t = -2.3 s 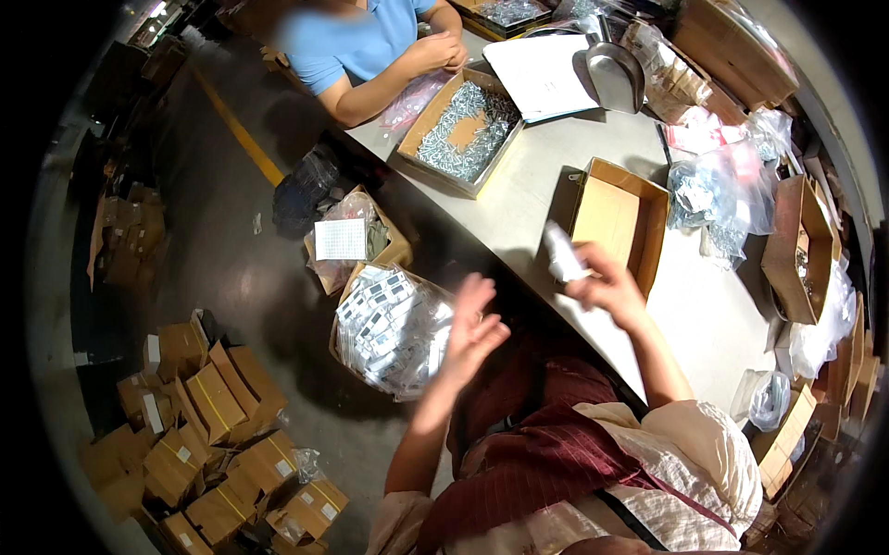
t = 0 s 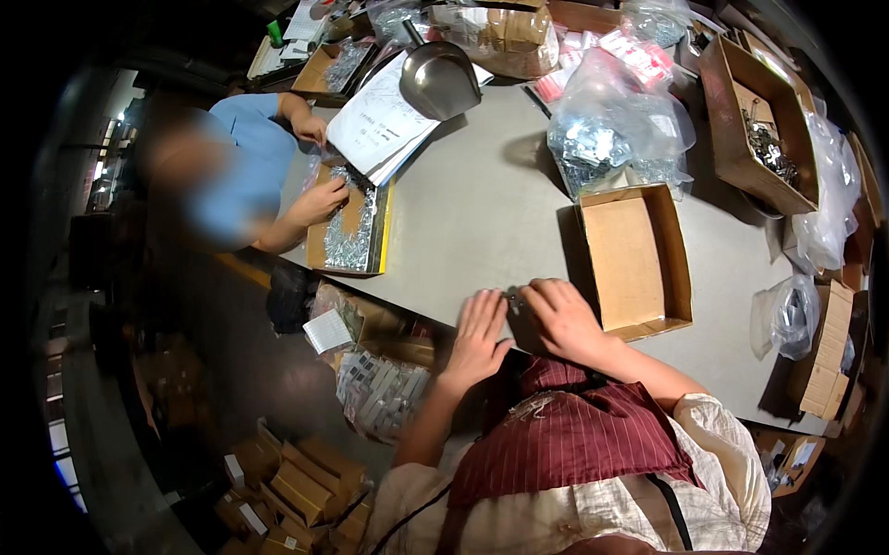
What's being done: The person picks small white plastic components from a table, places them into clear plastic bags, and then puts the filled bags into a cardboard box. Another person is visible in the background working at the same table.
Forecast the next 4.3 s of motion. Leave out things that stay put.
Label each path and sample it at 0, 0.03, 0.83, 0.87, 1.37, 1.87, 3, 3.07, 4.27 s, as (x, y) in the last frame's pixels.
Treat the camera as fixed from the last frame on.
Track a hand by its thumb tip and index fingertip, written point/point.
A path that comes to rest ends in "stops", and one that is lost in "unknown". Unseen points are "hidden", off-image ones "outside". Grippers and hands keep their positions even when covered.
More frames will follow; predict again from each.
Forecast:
empty shallow cardboard box: (635, 261) (635, 261) (635, 261) (635, 261) (635, 261) (640, 256) (489, 247) stops
clear plastic bag of metal parts: (611, 125) (611, 125) (611, 125) (611, 125) (611, 125) (602, 128) (598, 138) stops
small metal parts: (514, 296) (507, 296) (489, 321) (490, 320) hidden hidden hidden hidden hidden
left hand: (510, 337)/(500, 301) (501, 334)/(490, 303) (494, 339)/(501, 346) (493, 338)/(500, 345) (583, 177)/(585, 172) (578, 148)/(579, 141) (341, 546)/(346, 532) (332, 546)/(338, 533) (350, 390)/(357, 380)
right hand: (540, 322)/(526, 287) (534, 321)/(520, 289) (506, 344)/(489, 332) (507, 342)/(490, 331) (582, 311)/(576, 292) (593, 310)/(595, 289) (416, 344)/(403, 310) (405, 359)/(394, 324) (393, 350)/(401, 337)

